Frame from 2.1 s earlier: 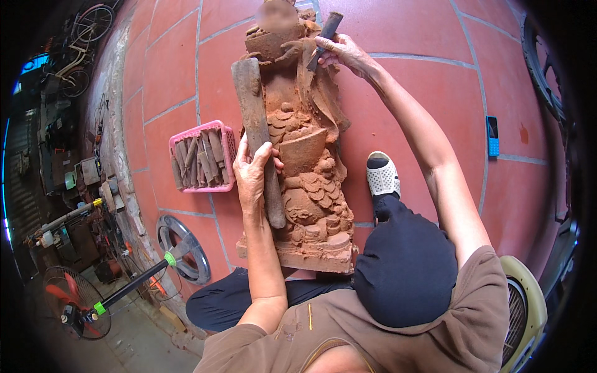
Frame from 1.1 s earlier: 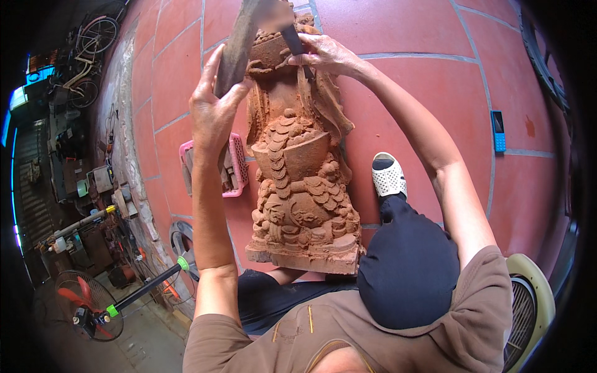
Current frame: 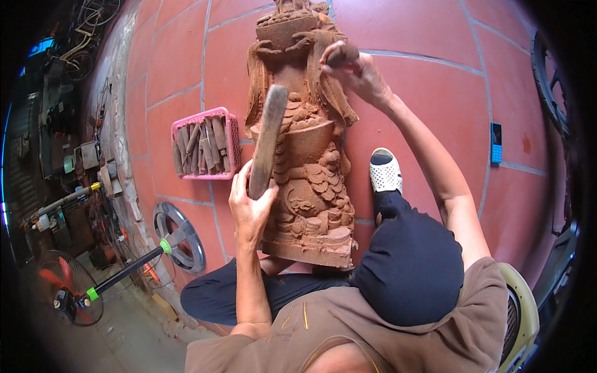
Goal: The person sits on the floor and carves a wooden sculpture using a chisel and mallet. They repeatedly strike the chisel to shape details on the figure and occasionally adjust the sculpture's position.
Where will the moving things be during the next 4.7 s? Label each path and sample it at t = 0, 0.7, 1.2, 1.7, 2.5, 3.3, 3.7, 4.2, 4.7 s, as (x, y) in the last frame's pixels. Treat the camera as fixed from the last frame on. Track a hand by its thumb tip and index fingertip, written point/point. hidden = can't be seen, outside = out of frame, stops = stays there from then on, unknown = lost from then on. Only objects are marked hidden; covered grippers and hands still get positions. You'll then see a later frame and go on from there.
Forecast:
long wooden mallet: (266, 149) (285, 189) (292, 183) (284, 195) stops
wooden-handled chisel: (340, 59) (330, 69) (293, 134) (284, 151) (241, 118) (219, 71) (248, 69) (254, 80) (256, 73)
left hand: (272, 186)/(253, 161) (276, 215)/(277, 178) (279, 206)/(286, 172) (293, 201)/(268, 164) (247, 118)/(242, 109) (240, 62)/(235, 59) (262, 61)/(254, 55) (262, 77)/(260, 72) (260, 69)/(261, 61)
right hand: (326, 72)/(327, 64) (315, 86)/(317, 71) (305, 132)/(285, 123) (298, 146)/(280, 135) (286, 124)/(280, 112) (297, 72)/(297, 67) stops

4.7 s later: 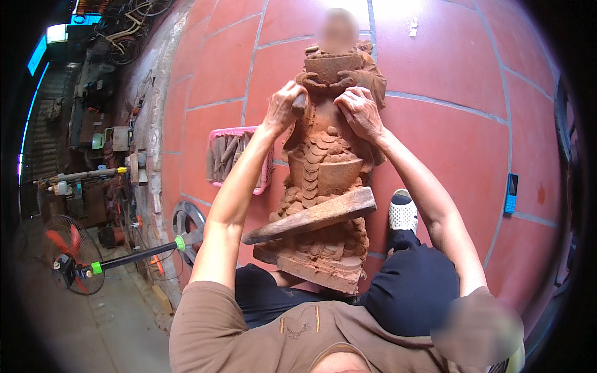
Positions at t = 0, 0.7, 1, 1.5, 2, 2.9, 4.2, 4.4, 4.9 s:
wooden-handled chisel: (299, 102) (298, 101) (290, 86) (296, 92) (301, 95) (296, 98) (301, 122) (293, 149) (285, 155)
left hand: (303, 98)/(305, 91) (304, 102)/(305, 98) (297, 85)/(297, 80) (301, 91)/(301, 84) (303, 94)/(305, 87) (304, 96)/(302, 92) (300, 124)/(305, 114) (295, 150)/(298, 139) (289, 152)/(296, 142)

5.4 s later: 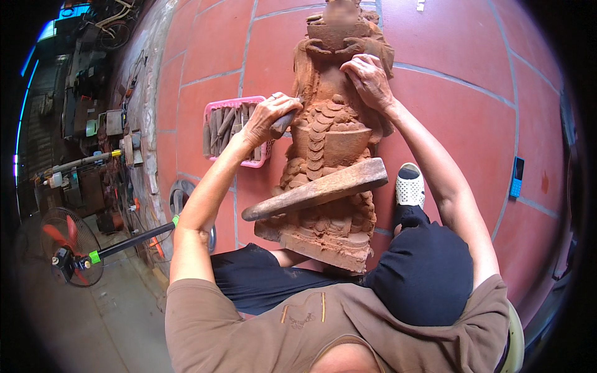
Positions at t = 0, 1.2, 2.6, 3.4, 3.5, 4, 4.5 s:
wooden-handled chisel: (286, 118) (291, 89) (304, 104) (297, 78) (303, 80) (301, 76) (292, 86)
left hand: (291, 121)/(299, 108) (301, 91)/(303, 82) (311, 98)/(312, 91) (311, 77)/(308, 66) (312, 75)/(312, 67) (311, 76)/(310, 69) (308, 89)/(304, 83)

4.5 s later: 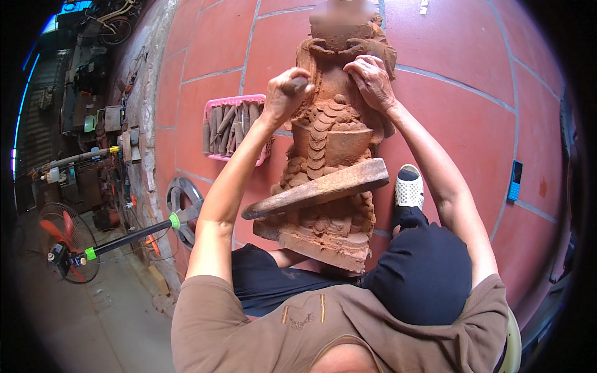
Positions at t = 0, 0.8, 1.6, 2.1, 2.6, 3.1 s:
long wooden mallet: (317, 191) (317, 191) (317, 191) (317, 191) (316, 189) (265, 165)
wooden-handled chisel: (297, 85) (291, 113) (287, 84) (298, 45) (286, 61) (293, 73)
left hand: (312, 88)/(309, 82) (302, 115)/(301, 108) (304, 98)/(292, 92) (283, 166)/(283, 144) (306, 211)/(309, 180) (263, 201)/(254, 169)
right hand: (351, 72)/(348, 69) (354, 71)/(351, 70) (315, 74)/(314, 65) (279, 42)/(284, 30) (278, 71)/(279, 59) (281, 83)/(278, 70)

